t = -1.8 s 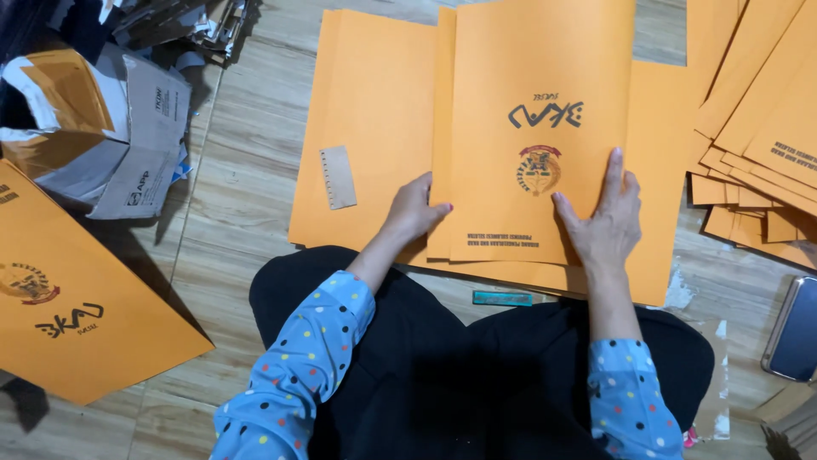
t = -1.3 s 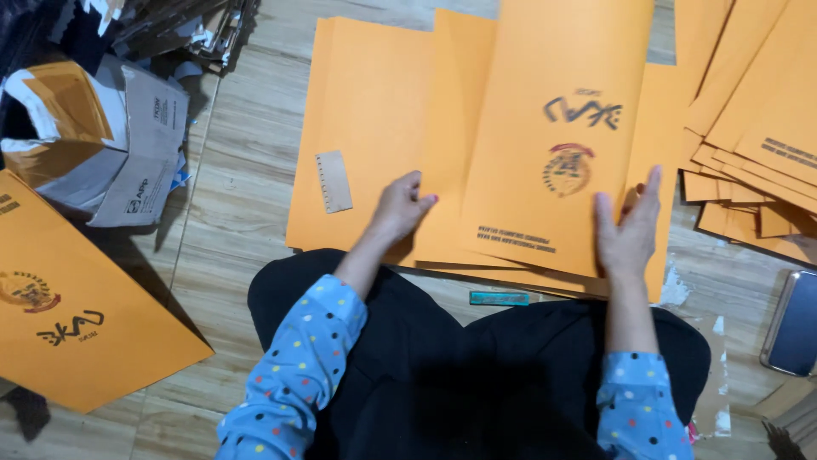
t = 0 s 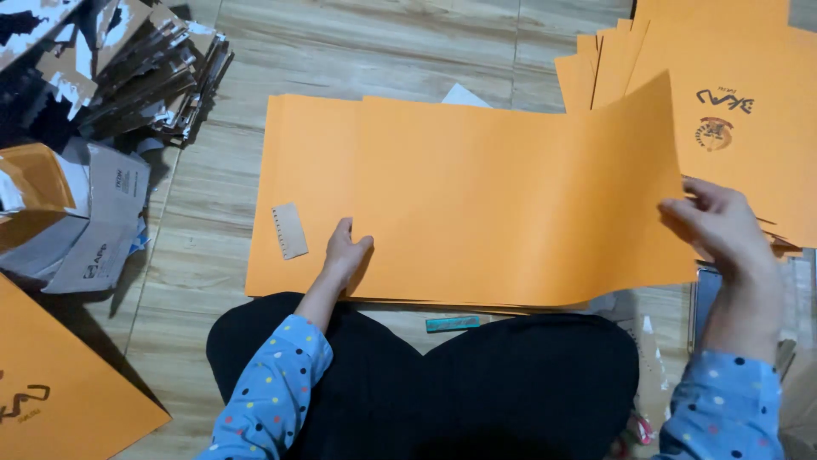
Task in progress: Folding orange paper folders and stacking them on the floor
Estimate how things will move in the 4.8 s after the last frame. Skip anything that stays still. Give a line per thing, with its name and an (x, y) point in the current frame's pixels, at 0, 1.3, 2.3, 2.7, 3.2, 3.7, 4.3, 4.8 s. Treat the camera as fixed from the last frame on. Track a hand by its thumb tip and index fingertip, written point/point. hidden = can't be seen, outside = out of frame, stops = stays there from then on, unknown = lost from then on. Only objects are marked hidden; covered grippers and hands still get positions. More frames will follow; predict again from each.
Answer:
orange paper folder: (523, 202) (489, 188) (470, 179) (466, 181) (468, 182) (478, 184) stops
small cardboard measuring strip: (290, 231) (290, 231) (306, 234) (313, 235) (386, 262) stops
left hand: (366, 237)/(360, 229) (407, 220)/(397, 220) (329, 247)/(319, 188) (315, 262)/(311, 208) (383, 289)/(383, 243) (381, 293)/(381, 246) (375, 289)/(378, 245) (367, 275)/(372, 231)
right hand: (656, 208)/(664, 202) (515, 225)/(572, 187) (475, 236)/(512, 188) (478, 235)/(510, 189) (476, 234)/(508, 190) (581, 214)/(600, 189) (377, 287)/(382, 241) (379, 286)/(383, 245)

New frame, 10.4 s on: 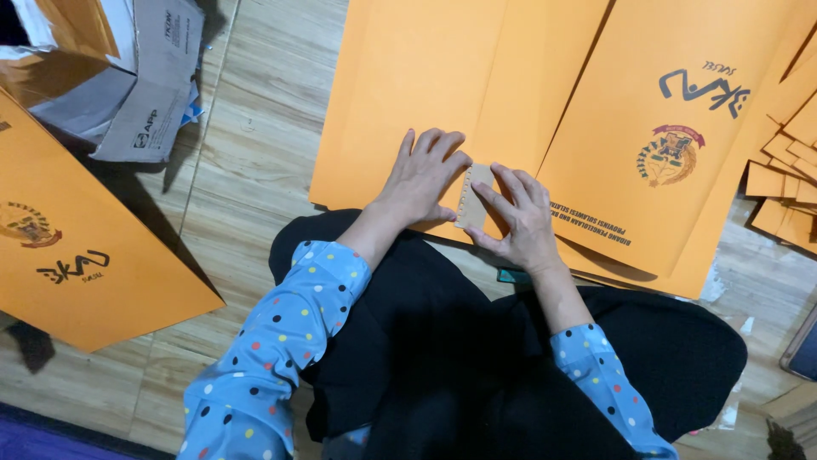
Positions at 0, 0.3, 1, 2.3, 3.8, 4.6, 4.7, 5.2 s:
orange paper folder: (620, 125) (620, 125) (620, 125) (630, 122) (605, 128) (604, 128) (605, 129) (595, 131)
left hand: (452, 219)/(464, 167) (452, 218)/(463, 167) (451, 218)/(465, 165) (460, 210)/(482, 185) (481, 237)/(491, 192) (481, 229)/(489, 192) (481, 228)/(488, 192) (469, 227)/(487, 204)
right hand: (465, 228)/(474, 186) (465, 228)/(473, 185) (464, 228)/(474, 186) (679, 168)/(772, 145) (601, 173)/(702, 129) (601, 172)/(701, 131) (601, 171)/(701, 131) (594, 167)/(682, 132)

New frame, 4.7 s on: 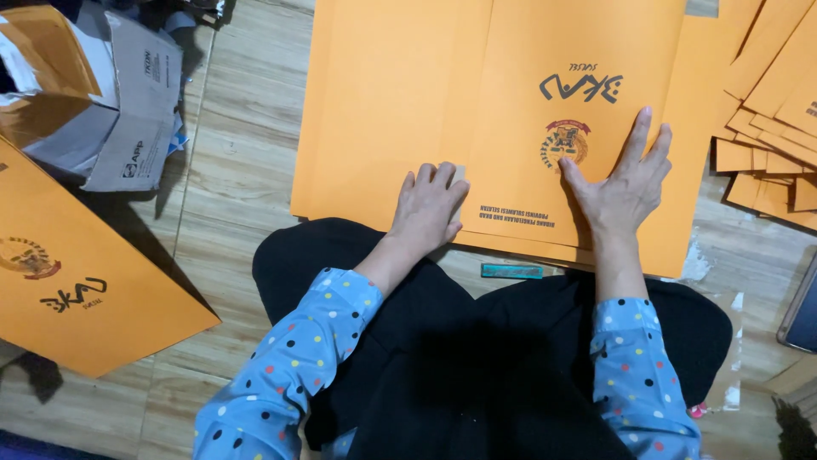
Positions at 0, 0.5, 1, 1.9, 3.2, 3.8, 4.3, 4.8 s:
orange paper folder: (562, 118) (553, 121) (552, 119) (551, 105) (542, 114) (523, 111) stops
small cardboard measuring strip: (453, 195) (445, 192) (433, 174) (411, 140) stops
left hand: (457, 224)/(459, 189) (446, 224)/(460, 200) (448, 222)/(464, 192) (530, 214)/(575, 175) (574, 226)/(613, 193) (546, 245)/(569, 181) (538, 223)/(564, 184) (539, 216)/(569, 183)
right hand: (564, 158)/(649, 110) (556, 156)/(632, 113) (556, 155)/(627, 114) (625, 226)/(721, 199) (612, 276)/(681, 215) (583, 188)/(653, 157) (640, 69)/(726, 41) (637, 88)/(727, 50)

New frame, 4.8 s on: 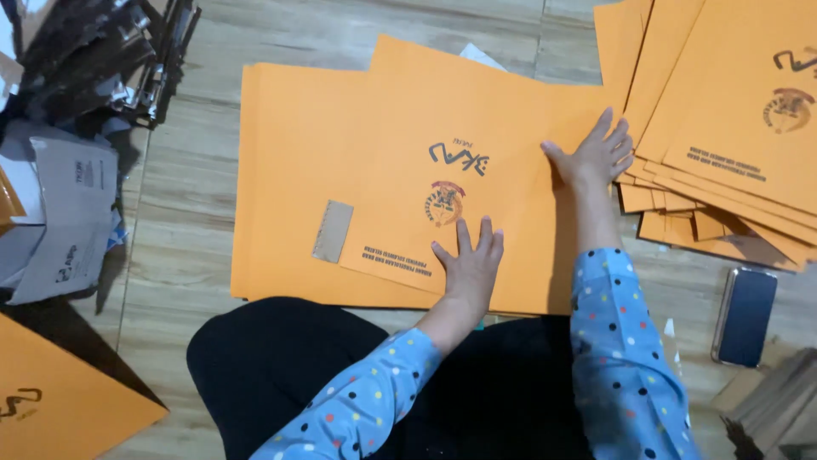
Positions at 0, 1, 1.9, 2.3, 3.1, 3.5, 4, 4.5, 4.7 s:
orange paper folder: (449, 176) (428, 183) (425, 160) (418, 168) (432, 172) (741, 89) (806, 94) stops
small cardboard measuring strip: (332, 231) (332, 231) (332, 231) (332, 231) (304, 237) (289, 242) (272, 248) stops
flat teal plastic case: hidden (436, 334) (556, 92) (457, 303) (449, 360) stops
orange paper folder: (301, 176) (301, 176) (301, 176) (301, 176) (301, 176) (301, 176) (301, 176) (423, 224) (431, 230)
left hand: (475, 272)/(497, 239) (440, 287)/(463, 228) (424, 262)/(458, 226) (421, 267)/(457, 225) (390, 243)/(379, 206) (304, 237)/(299, 199) (423, 313)/(424, 273) (428, 303)/(430, 287) (425, 298)/(427, 291)
right hand: (542, 151)/(609, 116) (449, 340)/(442, 325) (562, 109)/(570, 96) (473, 310)/(469, 300) (475, 268)/(479, 254) (802, 219)/(804, 227) (662, 239)/(664, 245) (599, 259)/(611, 259) (614, 260)/(622, 262)

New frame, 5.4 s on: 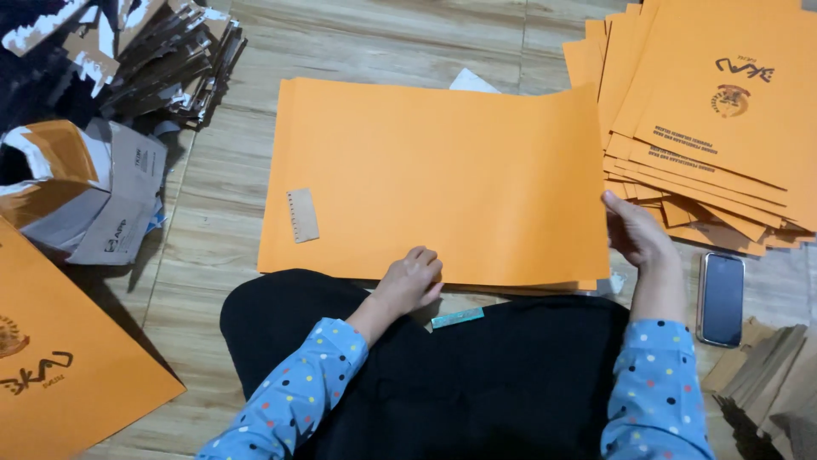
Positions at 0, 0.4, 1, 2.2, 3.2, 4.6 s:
orange paper folder: (444, 185) (444, 184) (460, 181) (460, 179) (476, 184) (432, 181)
orange paper folder: hidden hidden (548, 187) (548, 186) (507, 173) hidden
left hand: (439, 283)/(431, 271) (366, 228)/(357, 197) (469, 206)/(475, 208) (453, 230)/(452, 234) (487, 218)/(487, 210) (478, 243)/(474, 217)
right hand: (602, 197)/(590, 202) (578, 203)/(584, 199) (497, 237)/(487, 212) (580, 234)/(592, 230) (471, 250)/(517, 186) (571, 163)/(585, 170)

